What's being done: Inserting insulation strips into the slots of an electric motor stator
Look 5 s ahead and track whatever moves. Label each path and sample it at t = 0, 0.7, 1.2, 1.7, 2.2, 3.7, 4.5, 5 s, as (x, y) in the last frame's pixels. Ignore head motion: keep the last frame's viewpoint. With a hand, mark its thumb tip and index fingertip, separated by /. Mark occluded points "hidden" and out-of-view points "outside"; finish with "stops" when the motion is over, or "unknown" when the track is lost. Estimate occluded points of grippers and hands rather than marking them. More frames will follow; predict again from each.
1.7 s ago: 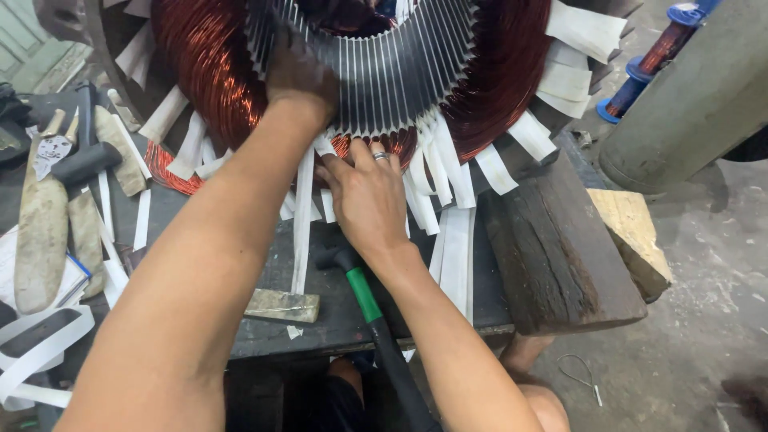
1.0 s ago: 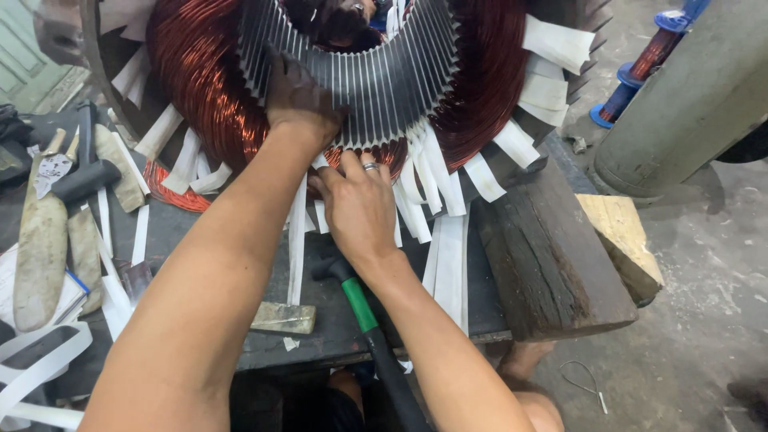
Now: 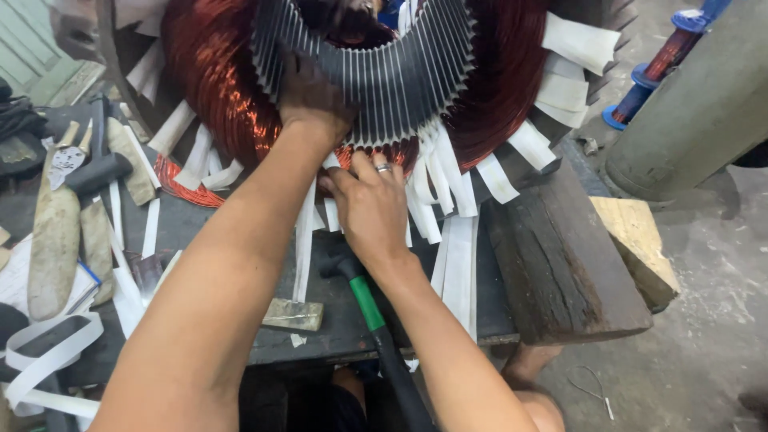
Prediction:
long white insulation strip: (304, 234) (310, 240) (312, 241) (314, 243) (313, 249) (327, 256) (326, 252) (319, 250)
left hand: (363, 105)/(325, 84) (359, 100)/(321, 77) (357, 104)/(322, 78) (350, 88)/(337, 84) (355, 101)/(327, 90) (353, 103)/(337, 103) (356, 102)/(343, 102) (347, 98)/(338, 101)

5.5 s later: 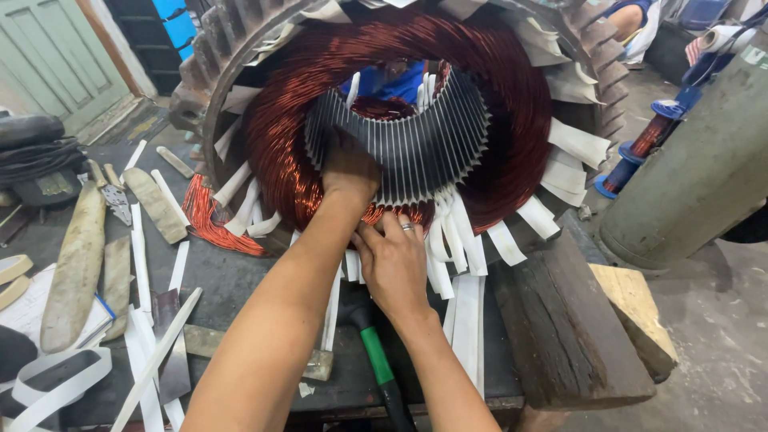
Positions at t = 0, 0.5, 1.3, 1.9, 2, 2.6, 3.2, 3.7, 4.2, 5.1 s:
long white insulation strip: (332, 300) (332, 301) (324, 280) (323, 293) (324, 292) (325, 293) (320, 294) stops
left hand: (376, 160)/(365, 166) (376, 162)/(367, 163) (362, 190)/(355, 198) (399, 192)/(362, 192) (402, 190)/(360, 184) (401, 191)/(359, 184) (394, 195)/(358, 175) (396, 194)/(359, 176) (399, 193)/(359, 179) (397, 194)/(359, 172)
right hand: (354, 236)/(357, 231) (354, 235)/(358, 231) (354, 235)/(357, 235) (356, 240)/(366, 246) stops

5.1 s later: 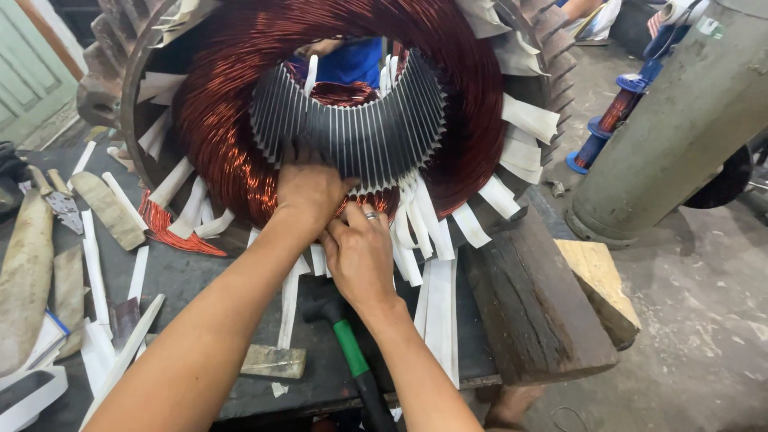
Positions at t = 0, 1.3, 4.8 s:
long white insulation strip: (289, 294) (289, 291) (297, 254)
left hand: (361, 182)/(321, 162) (358, 172)/(325, 177) outside/(584, 403)
right hand: (319, 232)/(330, 238) (317, 233)/(326, 237) outside

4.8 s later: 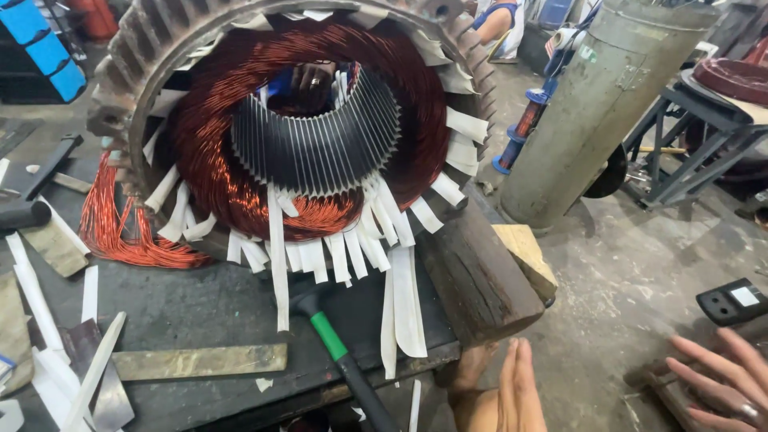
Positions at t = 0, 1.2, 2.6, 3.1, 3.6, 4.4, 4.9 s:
long white insulation strip: (278, 258) (278, 258) (278, 258) (278, 258) (278, 258) (279, 272) (281, 275)
left hand: (537, 393)/(525, 345) (553, 421)/(460, 329) unknown
right hand: (766, 371)/(713, 332) (630, 424)/(564, 316) (604, 350)/(582, 305) unknown

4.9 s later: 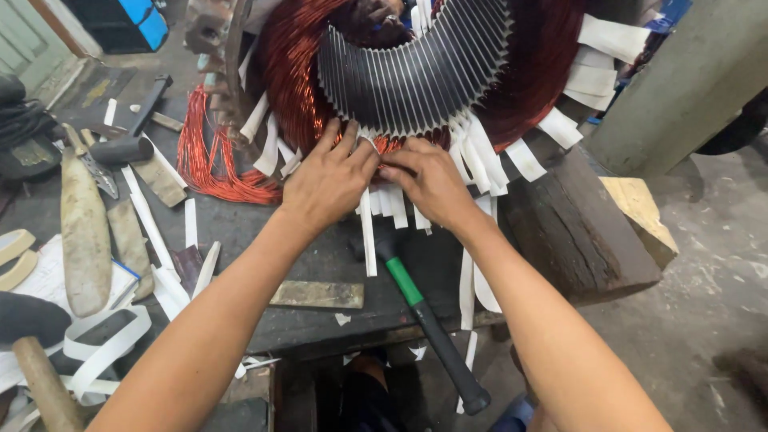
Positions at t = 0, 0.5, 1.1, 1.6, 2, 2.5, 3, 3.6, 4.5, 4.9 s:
left hand: (367, 167)/(371, 154) (372, 168)/(371, 151) (376, 187)/(373, 154) (378, 183)/(370, 151) (377, 178)/(372, 152) stops

